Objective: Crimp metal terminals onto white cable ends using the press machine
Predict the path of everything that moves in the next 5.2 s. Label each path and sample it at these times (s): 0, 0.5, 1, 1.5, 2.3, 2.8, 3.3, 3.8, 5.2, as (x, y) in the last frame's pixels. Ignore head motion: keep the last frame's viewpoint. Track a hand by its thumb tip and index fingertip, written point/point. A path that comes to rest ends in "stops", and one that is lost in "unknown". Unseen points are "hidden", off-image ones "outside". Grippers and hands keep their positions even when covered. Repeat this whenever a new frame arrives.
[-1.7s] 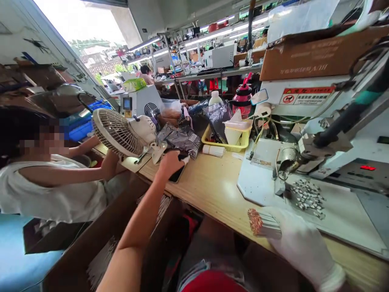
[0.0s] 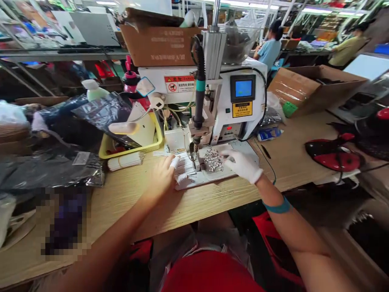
short white cable: hidden hidden hidden (188, 161) (190, 159) (190, 159) (190, 159) (188, 160) (188, 205)
left hand: (184, 175)/(179, 156) (182, 171)/(187, 165) (180, 168)/(182, 171) (187, 163)/(183, 169) (188, 164)/(188, 168) (185, 164)/(188, 167) (186, 163)/(188, 166) (185, 166)/(184, 169) (184, 166)/(184, 168)
right hand: (225, 160)/(221, 157) (209, 154)/(206, 154) (204, 159)/(200, 158) (201, 159)/(202, 156) (200, 159)/(201, 157) (200, 159)/(201, 156) (200, 160)/(201, 156) (207, 153)/(206, 151) (200, 158)/(200, 156)

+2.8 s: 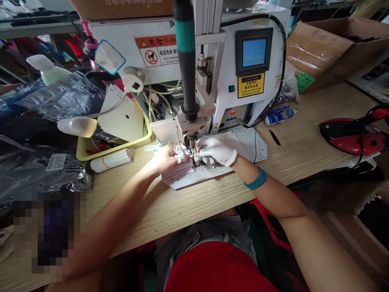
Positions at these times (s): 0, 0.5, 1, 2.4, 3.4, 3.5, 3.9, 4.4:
short white cable: (185, 154) (185, 155) (183, 157) (187, 209) stops
short white cable: hidden hidden hidden (186, 156) (185, 156) (185, 156) (185, 157) (197, 193)
left hand: (180, 162)/(184, 164) (180, 161)/(184, 163) (180, 165)/(178, 168) (178, 165)/(179, 166) (178, 164)/(178, 164) (178, 163)/(179, 165) (181, 161)/(179, 163) (152, 192)/(167, 189)
right hand: (197, 155)/(198, 151) (197, 155)/(198, 151) (205, 146)/(203, 144) (197, 153)/(196, 150) (195, 153)/(199, 150) (195, 153)/(199, 150) (201, 149)/(205, 143) (214, 169)/(210, 168)

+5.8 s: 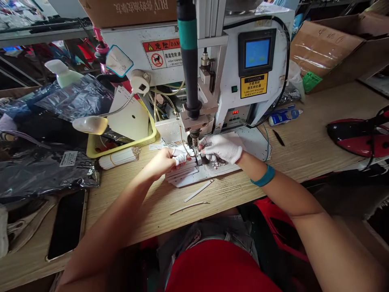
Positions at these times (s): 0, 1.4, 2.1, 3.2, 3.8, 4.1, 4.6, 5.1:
short white cable: (188, 156) (188, 155) (192, 164) (189, 193) stops
short white cable: hidden hidden hidden (188, 155) (188, 155) (188, 154) (188, 155) (191, 164)
left hand: (186, 161)/(185, 165) (183, 161)/(189, 161) (188, 171)/(189, 173) (184, 159)/(184, 161) (183, 161)/(184, 163) (184, 160)/(186, 162) (180, 161)/(185, 162) (187, 170)/(188, 172)
right hand: (201, 153)/(200, 149) (199, 153)/(201, 148) (210, 147)/(209, 146) (202, 150)/(203, 149) (200, 153)/(200, 149) (200, 153)/(201, 149) (199, 154)/(200, 150) (212, 143)/(210, 141)

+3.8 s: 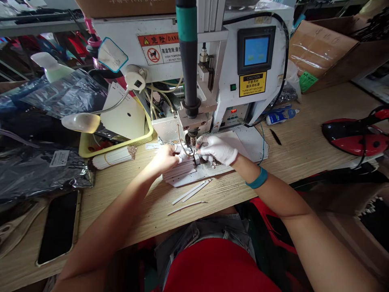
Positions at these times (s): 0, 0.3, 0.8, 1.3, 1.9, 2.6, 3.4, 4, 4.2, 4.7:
short white cable: (186, 154) (186, 154) (186, 154) (189, 163) (185, 194) (185, 194) (185, 194) (185, 194) (185, 194) hidden
short white cable: hidden hidden hidden hidden (184, 154) (186, 154) (186, 155) (186, 154) (192, 172) (188, 200)
left hand: (181, 160)/(181, 163) (181, 160)/(184, 161) (177, 161)/(183, 161) (185, 170)/(185, 172) (182, 161)/(184, 162) (186, 159)/(182, 162) (183, 160)/(180, 162) (183, 160)/(182, 163) (188, 172)/(188, 174) (185, 166)/(185, 166)
right hand: (198, 153)/(198, 148) (198, 153)/(199, 148) (197, 153)/(198, 149) (210, 142)/(208, 141) (206, 145)/(203, 145) (196, 152)/(198, 150) (197, 153)/(198, 148) (201, 151)/(201, 148) (213, 161)/(210, 160) (206, 157)/(208, 157)

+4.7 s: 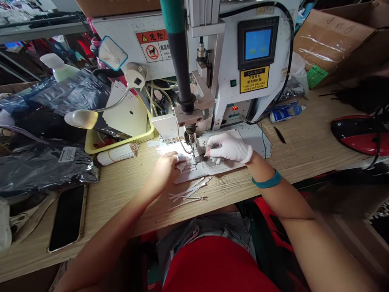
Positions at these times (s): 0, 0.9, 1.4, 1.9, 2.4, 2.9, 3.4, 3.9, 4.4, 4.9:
short white cable: hidden (185, 152) (185, 151) (185, 151) (185, 151) (185, 151) (187, 151) (186, 151) (186, 159) (185, 190)
left hand: (184, 163)/(185, 163) (183, 157)/(180, 161) (181, 158)/(180, 160) (179, 158)/(178, 159) (180, 158)/(181, 159) (180, 158)/(178, 159) (182, 158)/(181, 158) (181, 157)/(181, 158) (183, 164)/(183, 166) (187, 162)/(187, 164)
right hand: (205, 154)/(208, 154) (196, 147)/(200, 145) (197, 147)/(199, 147) (198, 148)/(199, 146) (198, 149)/(199, 146) (198, 148)/(198, 144) (197, 149)/(199, 144) (197, 149)/(199, 144) (207, 146)/(206, 144) (208, 155)/(208, 157)

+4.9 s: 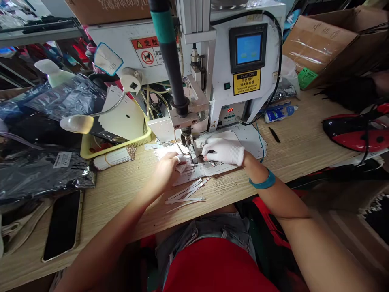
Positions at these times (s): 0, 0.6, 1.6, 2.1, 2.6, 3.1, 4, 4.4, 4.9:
short white cable: hidden (183, 154) (184, 153) (184, 153) (185, 174) hidden hidden hidden hidden
left hand: (185, 164)/(185, 165) (178, 160)/(178, 163) (179, 159)/(179, 161) (176, 160)/(178, 161) (183, 174)/(185, 176) (181, 162)/(180, 165) (176, 161)/(179, 161) stops
right hand: (205, 156)/(205, 158) (194, 151)/(195, 147) (194, 152)/(195, 147) (195, 150)/(196, 145) (209, 160)/(208, 161) (199, 145)/(199, 145) (194, 152)/(196, 148) (196, 153)/(195, 148) (201, 144)/(201, 142)

